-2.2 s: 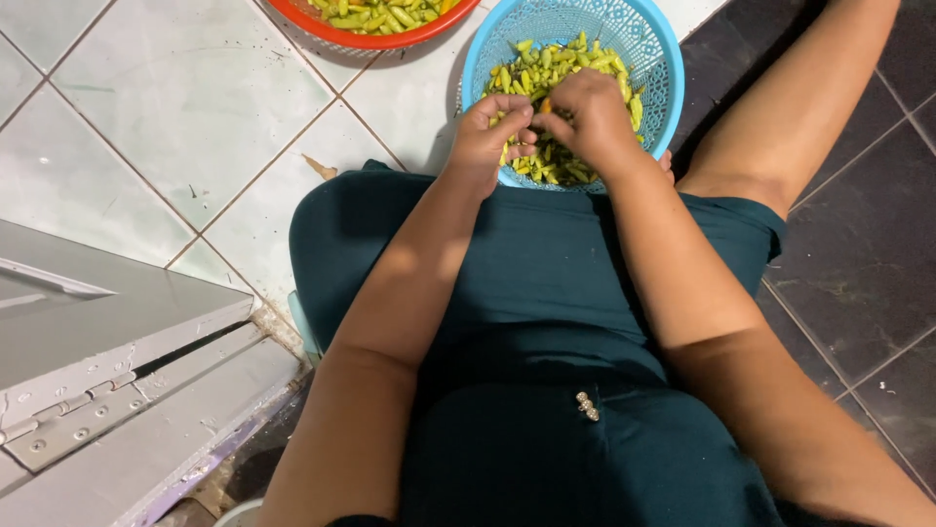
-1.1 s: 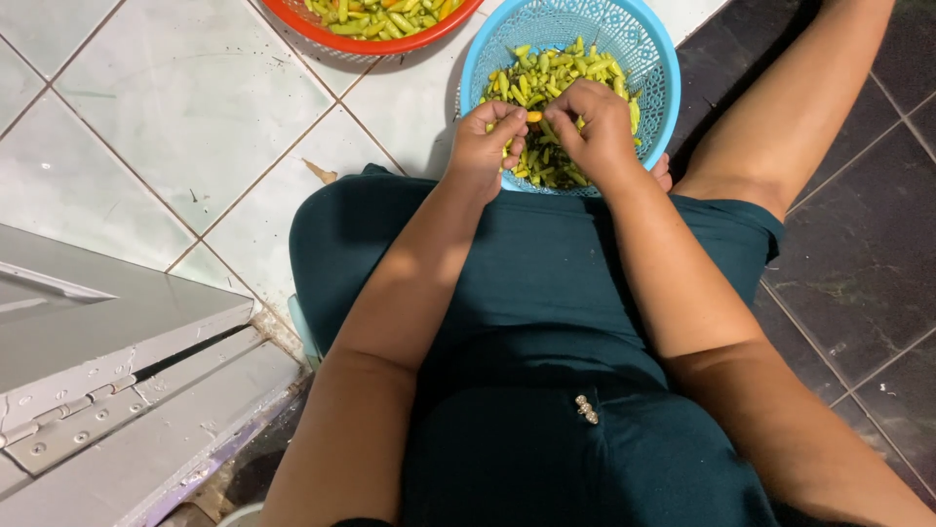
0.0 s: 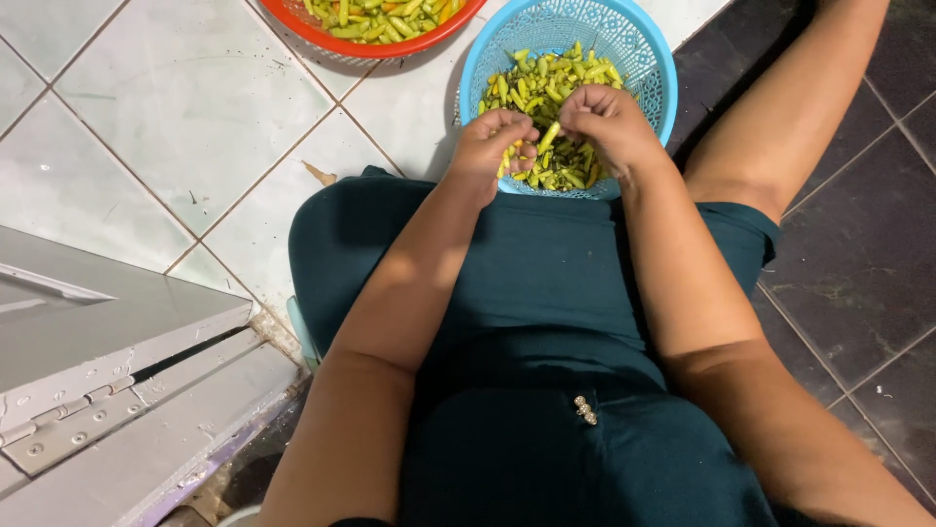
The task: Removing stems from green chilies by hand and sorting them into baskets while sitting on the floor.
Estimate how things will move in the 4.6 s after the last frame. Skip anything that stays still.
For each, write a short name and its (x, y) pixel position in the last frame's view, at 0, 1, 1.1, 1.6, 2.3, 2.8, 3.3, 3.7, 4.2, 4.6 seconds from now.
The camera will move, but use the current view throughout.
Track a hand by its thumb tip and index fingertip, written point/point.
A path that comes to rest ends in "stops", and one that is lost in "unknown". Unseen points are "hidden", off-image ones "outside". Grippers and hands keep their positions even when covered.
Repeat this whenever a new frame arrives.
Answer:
pale green chili: (548, 136) (513, 131) hidden hidden hidden hidden hidden hidden hidden hidden
pale green chili: hidden hidden (547, 139) (531, 125) hidden hidden hidden hidden hidden hidden
left hand: (526, 124)/(528, 121) (513, 116)/(522, 102) (517, 121)/(520, 107) (534, 133)/(532, 122) (540, 162)/(540, 154) (533, 143)/(542, 127) (554, 152)/(552, 140) (551, 156)/(539, 154) (529, 133)/(523, 125) (536, 131)/(542, 128)
right hand: (565, 120)/(565, 117) (553, 145)/(553, 131) (556, 144)/(556, 131) (542, 131)/(544, 137) (597, 81)/(605, 72) (616, 89)/(615, 78) (566, 122)/(573, 121) (551, 130)/(559, 135) (608, 105)/(609, 100) (582, 109)/(584, 106)

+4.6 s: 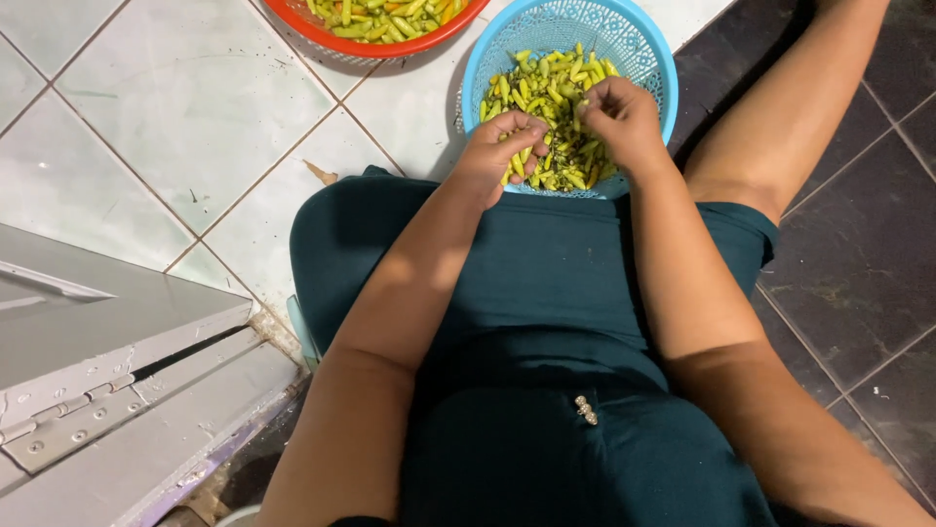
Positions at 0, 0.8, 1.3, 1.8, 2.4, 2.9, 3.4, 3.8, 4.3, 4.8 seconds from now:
handful of green chilies: (516, 158) (522, 160) (515, 156) (517, 152) (530, 163) (515, 153) (512, 158) (513, 142) (507, 139) (505, 132)
pale green chili: (579, 113) (556, 151) (532, 134) hidden hidden hidden hidden hidden hidden hidden
pale green chili: hidden hidden hidden hidden (555, 143) (520, 117) hidden hidden hidden hidden
left hand: (538, 132)/(544, 129) (553, 150)/(549, 155) (527, 134)/(528, 131) (538, 121)/(544, 114) (559, 162)/(547, 155) (529, 127)/(538, 131) (531, 136)/(538, 129) (534, 128)/(538, 115) (528, 125)/(527, 117) (532, 129)/(529, 120)
right hand: (585, 110)/(586, 107) (560, 131)/(561, 131) (603, 104)/(606, 98) (575, 107)/(582, 103) (563, 122)/(572, 132) (601, 104)/(610, 103) (587, 81)/(584, 76) (564, 120)/(564, 110) (555, 132)/(552, 114) (552, 121)/(554, 135)

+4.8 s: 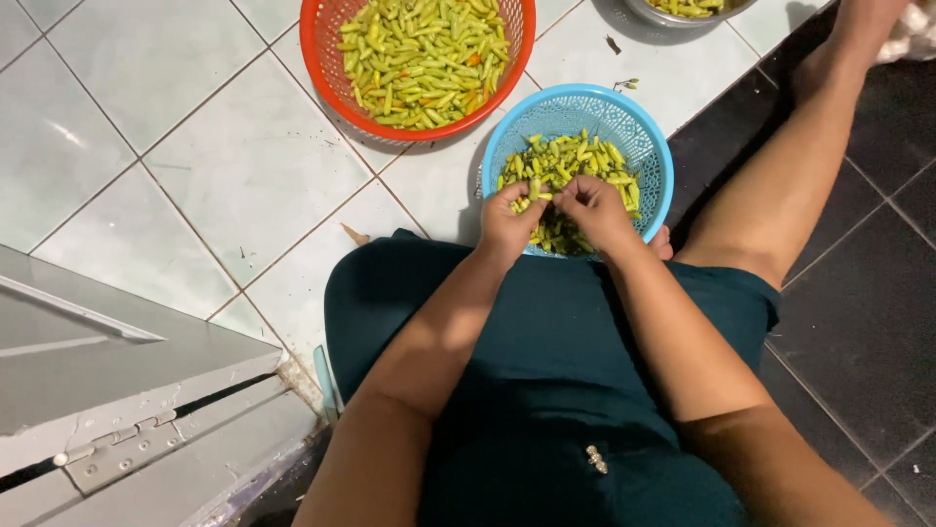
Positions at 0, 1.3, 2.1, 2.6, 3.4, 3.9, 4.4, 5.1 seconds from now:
pale green chili: hidden hidden (574, 193) (559, 207) hidden hidden hidden hidden
left hand: (544, 202)/(541, 195) (355, 43)/(370, 53) (550, 205)/(547, 186) (556, 217)/(553, 207) (550, 210)/(556, 219) (549, 215)/(551, 228) (549, 213)/(544, 229) (510, 186)/(524, 199)
right hand: (560, 196)/(563, 207) (644, 180)/(648, 182) (587, 188)/(588, 191) (567, 201)/(573, 196) (566, 200)/(570, 197) (569, 213)/(573, 212) (566, 217)/(567, 218) (647, 161)/(670, 141)

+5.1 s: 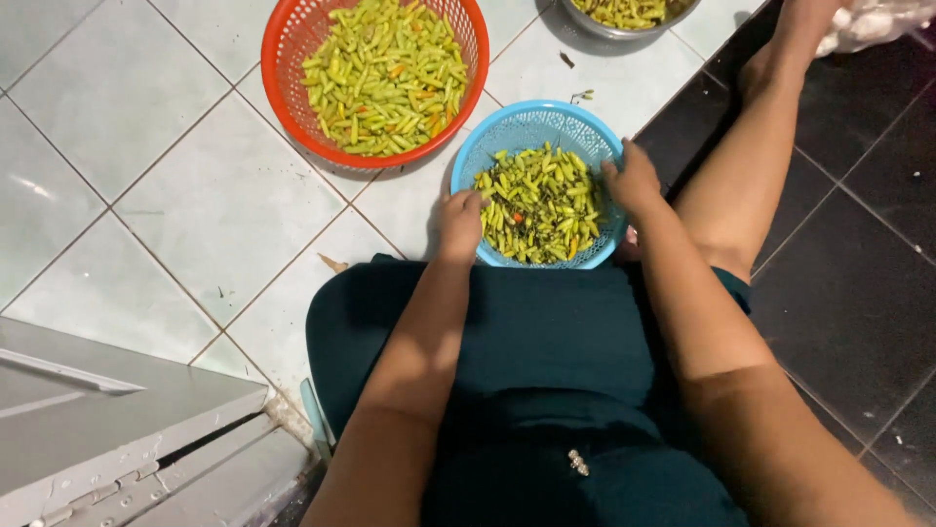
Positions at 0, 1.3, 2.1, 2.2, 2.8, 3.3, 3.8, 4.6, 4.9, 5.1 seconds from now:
handful of green chilies: hidden (468, 193) (478, 201) (480, 207) (500, 220) (494, 222) (489, 217) (487, 219) (482, 215) (476, 219)
left hand: (475, 195)/(490, 206) (459, 192)/(475, 195) (468, 199)/(482, 202) (469, 205)/(485, 204) (521, 214)/(522, 211) (515, 216)/(512, 208) (489, 208)/(489, 201) (508, 208)/(506, 210) (478, 199)/(476, 200) (466, 204)/(471, 199)
right hand: (605, 161)/(625, 140) (662, 141)/(655, 153) (560, 200)/(564, 188) (550, 204)/(557, 193) (534, 204)/(533, 199) (524, 205)/(529, 208) (527, 198)/(532, 189) (528, 204)/(533, 207) (540, 191)/(549, 195) (510, 216)/(507, 203)

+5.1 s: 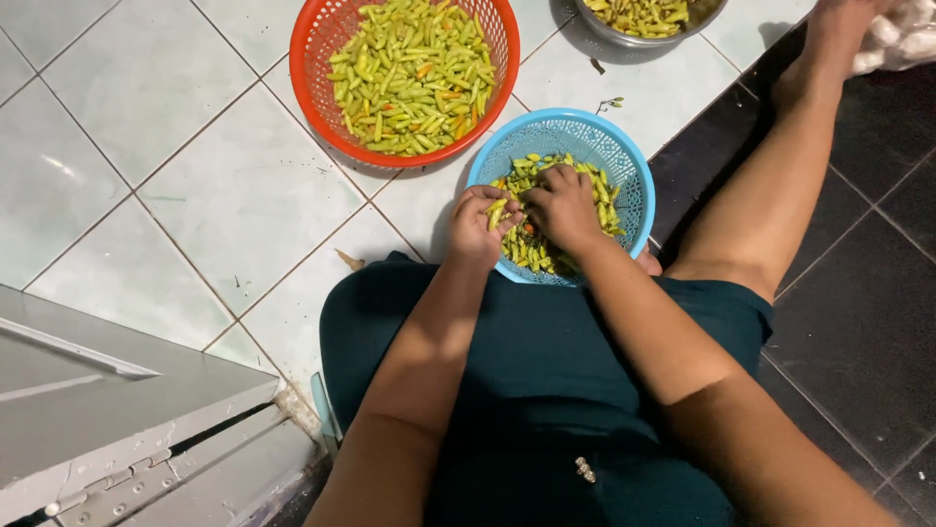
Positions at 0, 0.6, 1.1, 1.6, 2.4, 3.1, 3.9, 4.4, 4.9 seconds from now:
handful of green chilies: (497, 214) (524, 235) (513, 233) (517, 232) (527, 239) (534, 239) (526, 230) stops
pale green chili: hidden (567, 215) (540, 206) (546, 200) hidden hidden hidden hidden hidden
left hand: (489, 198)/(494, 193) (540, 209)/(539, 204) (524, 200)/(524, 203) (531, 202)/(528, 213) (531, 204)/(538, 214) (546, 213)/(553, 226) (527, 200)/(541, 200) (540, 209)/(543, 208) (542, 213)/(546, 212)
right hand: (531, 212)/(530, 199) (558, 197)/(563, 182) (558, 213)/(562, 216) (563, 193)/(569, 199) (561, 199)/(566, 196) (561, 195)/(577, 213) (582, 217)/(581, 206) (558, 221)/(561, 208) (566, 209)/(567, 211)

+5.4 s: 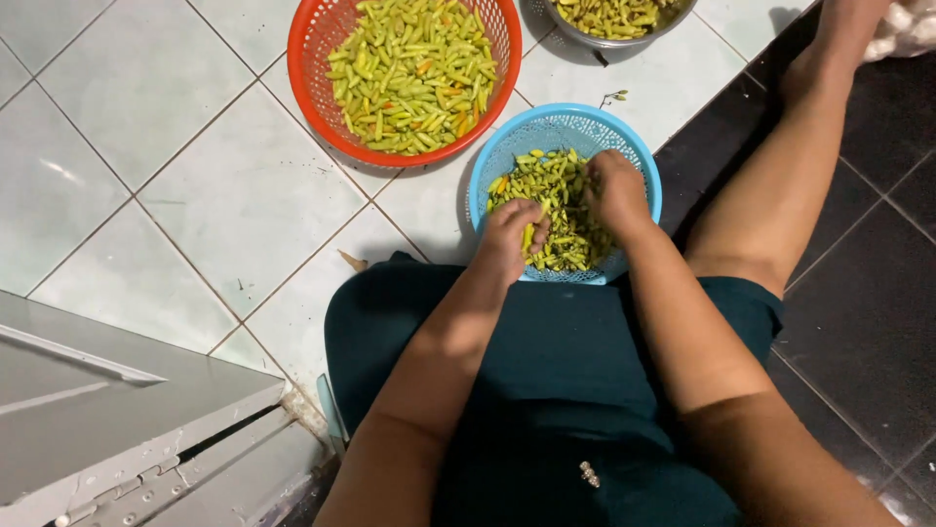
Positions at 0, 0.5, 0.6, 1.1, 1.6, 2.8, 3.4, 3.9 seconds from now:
handful of green chilies: (528, 236) (521, 236) (521, 235) (532, 227) (531, 220) (526, 231) (518, 218) (512, 232)
pale green chili: hidden hidden hidden hidden hidden (553, 218) (551, 217) (522, 215)
left hand: (538, 207)/(543, 209) (525, 203)/(533, 212) (530, 204)/(536, 208) (558, 225)/(557, 224) (557, 222)/(553, 220) (543, 211)/(543, 214) (542, 213)/(539, 210) (515, 209)/(516, 199)
right hand: (588, 186)/(590, 175) (561, 173)/(558, 169) (571, 179)/(570, 167) (563, 214)/(567, 217) (602, 190)/(613, 188) (569, 218)/(570, 216) (569, 217)/(575, 222) (555, 189)/(570, 183)

